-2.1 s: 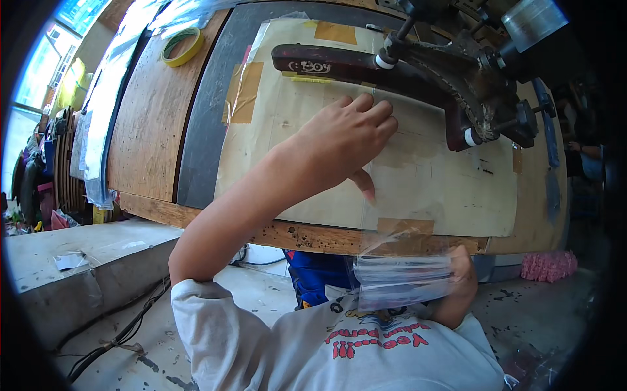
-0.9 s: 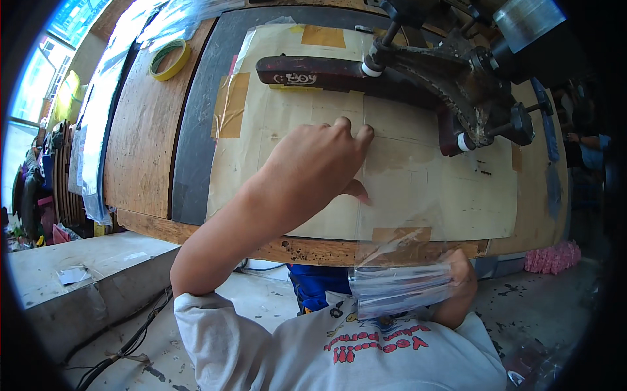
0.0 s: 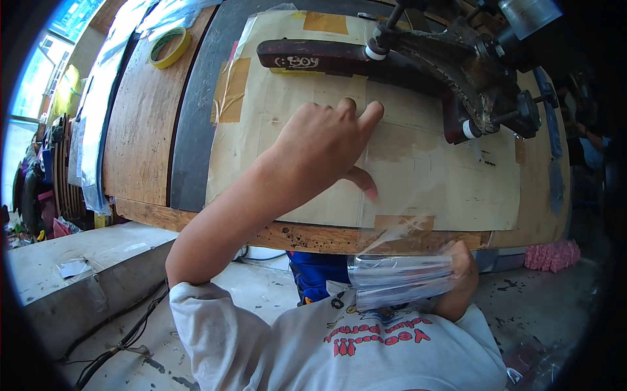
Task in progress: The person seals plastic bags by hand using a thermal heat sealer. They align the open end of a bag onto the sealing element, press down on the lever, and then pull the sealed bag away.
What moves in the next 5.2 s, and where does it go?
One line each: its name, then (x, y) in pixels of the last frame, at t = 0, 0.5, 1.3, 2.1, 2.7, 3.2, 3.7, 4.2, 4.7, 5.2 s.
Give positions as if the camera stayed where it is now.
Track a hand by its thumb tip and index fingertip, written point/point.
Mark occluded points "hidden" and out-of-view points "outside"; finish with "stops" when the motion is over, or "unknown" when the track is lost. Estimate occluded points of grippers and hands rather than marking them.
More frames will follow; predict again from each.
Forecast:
left hand: (368, 190)/(357, 119) (369, 192)/(372, 100) (364, 184)/(358, 118) (361, 211)/(358, 124) (372, 206)/(368, 131) (319, 40)/(316, 35) (341, 33)/(363, 27) (266, 2)/(271, 0) (321, 339)/(332, 322) (330, 362)/(340, 352)
right hand: (421, 286)/(417, 271) (426, 279)/(428, 267) (418, 287)/(415, 274) (422, 277)/(423, 269) (431, 268)/(427, 264) (439, 258)/(439, 268) (434, 293)/(430, 288) (433, 284)/(428, 284) (432, 270)/(424, 270) (437, 295)/(421, 269)

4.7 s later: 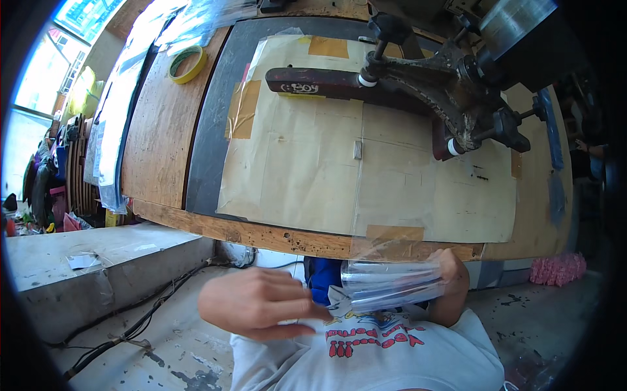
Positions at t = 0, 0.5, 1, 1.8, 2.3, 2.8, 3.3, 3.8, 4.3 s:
long clear plastic bag: (392, 260) (392, 260) (391, 260) (389, 259) (389, 259) (386, 257) (387, 256) (385, 256) (383, 250)
left hand: (312, 332)/(322, 317) (320, 358)/(331, 349) (323, 352)/(334, 344) (330, 343)/(340, 334) (326, 338)/(337, 329) (323, 336)/(333, 327) (323, 333)/(332, 324) (323, 330)/(334, 322) (347, 237)/(335, 237)
right hand: (424, 279)/(418, 280) (427, 303)/(412, 278) (421, 285)/(430, 286) (426, 293)/(421, 282) (416, 298)/(411, 282) (418, 295)/(415, 279) (417, 292)/(418, 278) (408, 289)/(404, 272) (404, 283)/(398, 267)

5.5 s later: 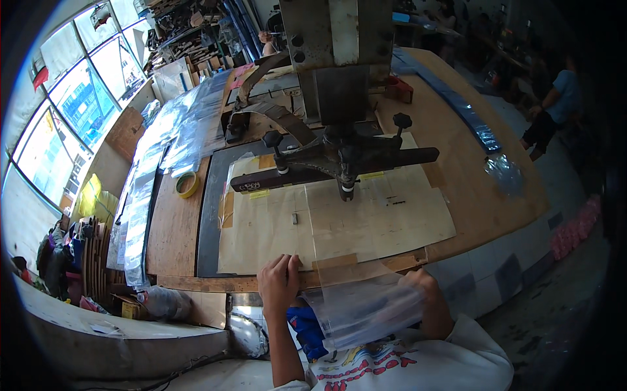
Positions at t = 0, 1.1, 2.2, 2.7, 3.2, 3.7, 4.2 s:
long clear plastic bag: (361, 291) (347, 264) (374, 249) (376, 258) (372, 257) (373, 264) (377, 285)
left hand: (298, 257)/(296, 265) (289, 190)/(279, 158) (373, 169)/(318, 123) (344, 169)/(350, 172) (375, 185)/(375, 139) (386, 204)/(393, 144) (331, 213)/(310, 172)
right hand: (397, 299)/(396, 295) (409, 333)/(410, 327) (396, 317)/(394, 309) (392, 319)/(388, 309) (388, 319)/(383, 305) (386, 318)/(385, 308) (400, 316)/(396, 308)

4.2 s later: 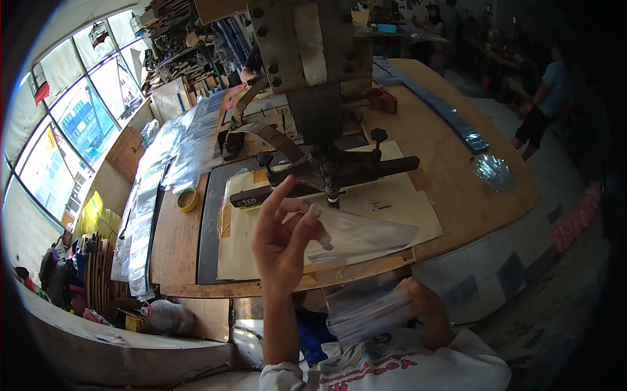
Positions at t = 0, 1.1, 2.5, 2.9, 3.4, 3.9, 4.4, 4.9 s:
long clear plastic bag: (362, 283) (462, 289) (343, 282) (332, 289) (294, 285) (334, 300) (332, 308) (337, 309)
left hand: (310, 216)/(292, 182) (401, 331)/(395, 305) (274, 390)/(276, 389) outside (195, 252)/(219, 238) (340, 268)/(334, 244) (343, 265)/(336, 228) (350, 256)/(344, 222)
right hand: (392, 316)/(388, 309) (483, 232)/(486, 227) (364, 266)/(364, 254) (365, 264)/(366, 252) (359, 330)/(364, 324) (365, 343)/(371, 333) (369, 344)/(370, 338) (374, 346)/(370, 342)

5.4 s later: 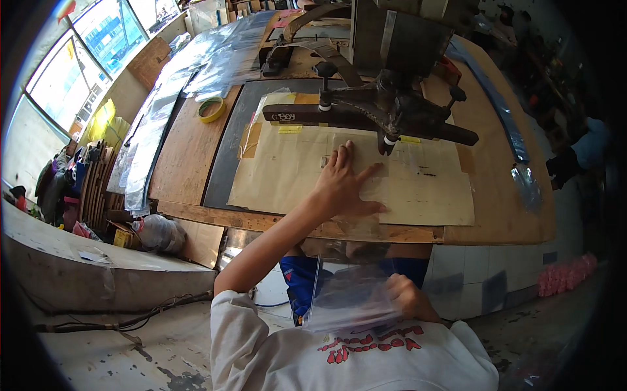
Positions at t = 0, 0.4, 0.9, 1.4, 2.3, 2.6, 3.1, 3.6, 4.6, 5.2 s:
long clear plastic bag: (353, 266) (361, 252) (355, 250) (364, 246) (368, 251) (372, 250) (370, 251) (364, 245) stops
left hand: (380, 207)/(378, 160) (370, 205)/(354, 162) (366, 192)/(355, 146) (368, 187)/(356, 139) (369, 186)/(356, 142) (370, 184)/(358, 143) (358, 184)/(353, 163) (340, 189)/(348, 169) (335, 200)/(352, 152) (334, 209)/(351, 150)
right hand: (380, 316)/(379, 312) (378, 292)/(377, 282) (373, 286)/(394, 274) (388, 288)/(399, 282) (393, 289)/(402, 285) (392, 287)/(401, 282) (389, 287)/(397, 281) (383, 284)/(390, 276) (381, 286)/(381, 272) (381, 285)/(375, 268)

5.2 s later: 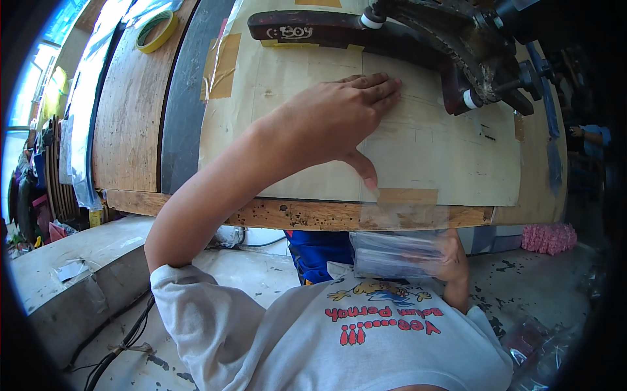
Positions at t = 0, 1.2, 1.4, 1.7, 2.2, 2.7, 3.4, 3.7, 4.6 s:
left hand: (367, 174)/(398, 86) (365, 172)/(396, 85) (365, 172)/(396, 85) (370, 173)/(398, 84) (373, 180)/(393, 86) (333, 21)/(343, 16) (350, 12)/(351, 5) (348, 12)/(344, 9) (349, 4)/outside
right hand: (414, 266)/(408, 246) (412, 265)/(407, 247) (411, 264)/(408, 245) (412, 261)/(407, 243) (413, 265)/(406, 247) (415, 270)/(416, 254) (420, 272)/(433, 259) (424, 268)/(425, 256) (422, 278)/(424, 269)

